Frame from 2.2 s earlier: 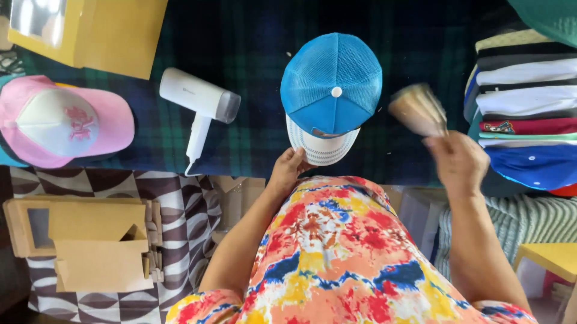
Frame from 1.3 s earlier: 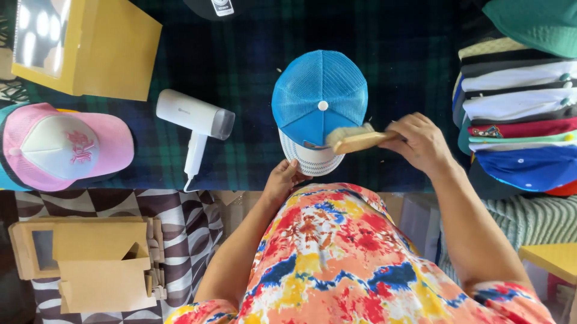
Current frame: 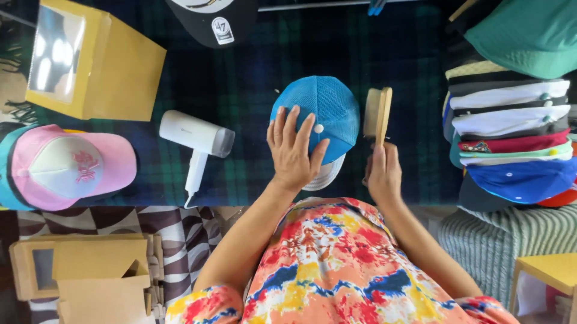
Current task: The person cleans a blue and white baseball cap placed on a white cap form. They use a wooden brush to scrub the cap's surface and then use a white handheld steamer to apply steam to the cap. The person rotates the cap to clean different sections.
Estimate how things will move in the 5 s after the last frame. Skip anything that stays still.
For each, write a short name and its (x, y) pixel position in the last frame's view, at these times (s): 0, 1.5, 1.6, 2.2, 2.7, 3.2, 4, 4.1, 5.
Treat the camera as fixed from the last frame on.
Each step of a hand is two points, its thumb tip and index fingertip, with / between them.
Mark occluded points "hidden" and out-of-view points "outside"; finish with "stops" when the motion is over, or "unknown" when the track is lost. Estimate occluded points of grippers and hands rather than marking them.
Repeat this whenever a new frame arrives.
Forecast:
wooden brush: (380, 128) (348, 99) (333, 129) (360, 88) (375, 125) (366, 141) (355, 124) (332, 120) (339, 76)
left hand: (328, 141)/(312, 115) (325, 144)/(304, 126) (327, 151)/(304, 128) (310, 172)/(313, 149) (323, 169)/(324, 150) (321, 166)/(322, 149) (352, 166)/(345, 139) (339, 144)/(336, 143) (328, 73)/(317, 83)
right hand: (380, 147)/(371, 148) (367, 122)/(360, 102) (360, 144)/(347, 129) (374, 99)/(371, 93) (382, 145)/(384, 133) (368, 157)/(366, 149) (360, 153)/(367, 147) (338, 156)/(348, 138) (313, 164)/(314, 161)

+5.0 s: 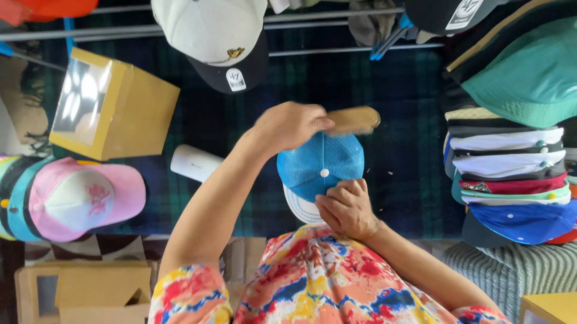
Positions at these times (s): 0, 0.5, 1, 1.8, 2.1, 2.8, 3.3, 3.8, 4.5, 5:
wooden brush: (343, 121) (332, 161) (328, 114) (327, 135) (269, 145) (305, 172) (310, 177) (319, 175) (309, 177) (294, 157)
left hand: (333, 120)/(322, 125) (328, 165)/(304, 161) (320, 115)/(302, 123) (313, 143)/(303, 149) (264, 160)/(259, 167) (299, 191)/(294, 193) (301, 196)/(297, 190) (313, 197)/(302, 196) (298, 197)/(293, 192) (284, 178)/(282, 170)
right hand: (318, 203)/(318, 200) (318, 202)/(318, 198) (319, 203)/(317, 199) (319, 201)/(320, 199) (323, 202)/(318, 196) (316, 198)/(337, 160) (330, 178)/(338, 143) (330, 179)/(338, 142) stops

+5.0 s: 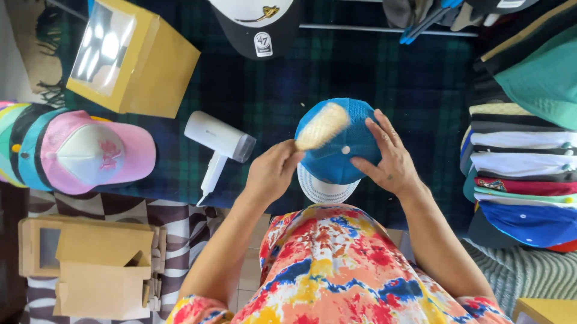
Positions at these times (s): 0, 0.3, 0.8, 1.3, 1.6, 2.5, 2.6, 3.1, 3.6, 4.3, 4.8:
wooden brush: (316, 132) (335, 117) (341, 125) (321, 89) (330, 93) (296, 114) (296, 121) (301, 148) (318, 141) (313, 131) (362, 82)
left hand: (304, 153)/(302, 145) (319, 124)/(304, 127) (331, 122)/(313, 124) (317, 81)/(305, 91) (316, 101)/(297, 107) (288, 130)/(279, 140) (288, 144)/(277, 152) (293, 176)/(289, 175) (310, 168)/(303, 170) (339, 158)/(339, 146) (350, 176)/(353, 167)
right hand: (351, 160)/(367, 119) (351, 162)/(376, 119) (355, 165)/(385, 117) (355, 164)/(385, 116) (358, 165)/(385, 118) (357, 161)/(384, 120) (358, 159)/(385, 119) (358, 157)/(385, 118) (357, 158)/(384, 119) (333, 179)/(339, 153) (383, 102)/(383, 82)

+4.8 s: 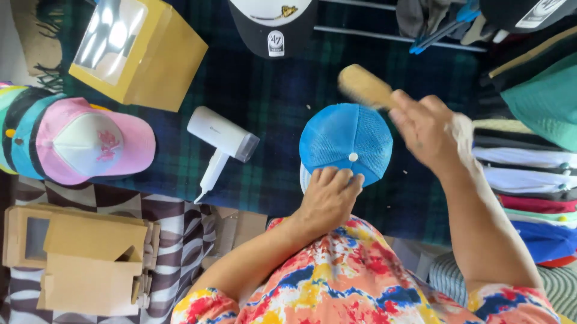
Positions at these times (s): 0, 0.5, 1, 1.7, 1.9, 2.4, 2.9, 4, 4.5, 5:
wooden brush: (375, 93) (384, 103) (364, 150) (396, 161) (400, 172) (398, 148) (410, 171) (310, 208) (390, 203) (343, 223)
left hand: (358, 186)/(361, 177) (316, 179)/(307, 162) (304, 186)/(306, 183) (305, 186)/(306, 183) (304, 185)/(305, 182) (305, 185)/(306, 182) (306, 182)/(306, 180) (273, 178)/(307, 186) (302, 180)/(306, 184) (305, 179)/(309, 185)
right hand: (395, 114)/(397, 94) (402, 108)/(398, 106) (392, 170)/(377, 153) (403, 186)/(397, 172) (402, 194)/(387, 187) (403, 163)/(394, 174) (412, 194)/(418, 197) (321, 217)/(330, 215) (396, 218)/(402, 213) (360, 228)/(361, 228)

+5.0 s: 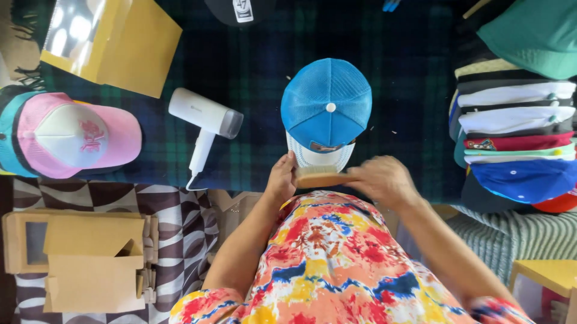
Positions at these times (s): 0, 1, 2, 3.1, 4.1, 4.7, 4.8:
wooden brush: (329, 179) (388, 125) (406, 115) stops
white handheld steamer: (206, 117) (206, 117) (206, 117) (209, 106) (380, 58) (346, 56) (336, 59)
left hand: (291, 150)/(296, 155) (290, 149)/(297, 154) (310, 52)/(320, 60) (214, 125)/(201, 117) (346, 72)/(343, 57) (308, 66)/(307, 57) (307, 75)/(298, 62)
right hand: (346, 182)/(349, 183) (390, 141)/(389, 147) (340, 50)/(329, 57) (338, 132)/(339, 129) (317, 139)/(319, 132) stops

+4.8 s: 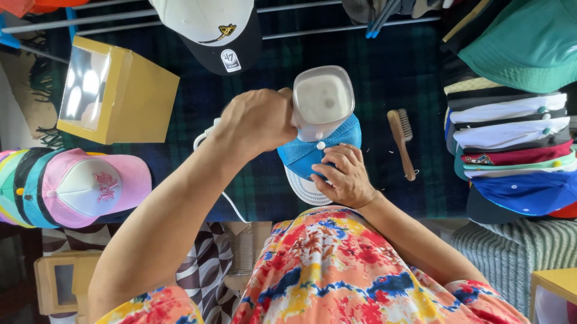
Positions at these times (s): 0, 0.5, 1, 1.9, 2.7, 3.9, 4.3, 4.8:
white handheld steamer: (320, 104) (369, 92) (338, 96) (316, 44) (253, 106) (248, 154) (264, 146) (245, 149)
blue and white baseball cap: (316, 156) (320, 155) (319, 152) (315, 136) (309, 141) stops
left hand: (293, 126)/(284, 113) (338, 108)/(326, 100) (302, 112)/(296, 106) (296, 65)/(285, 70) (248, 133)/(240, 138) (258, 171)/(255, 169) (268, 160)/(248, 157) (261, 165)/(252, 166)
right hand: (312, 174)/(313, 168) (312, 173)/(313, 167) (312, 174)/(313, 165) (314, 154)/(320, 140) (314, 150)/(318, 138) (315, 119)/(315, 95) stops

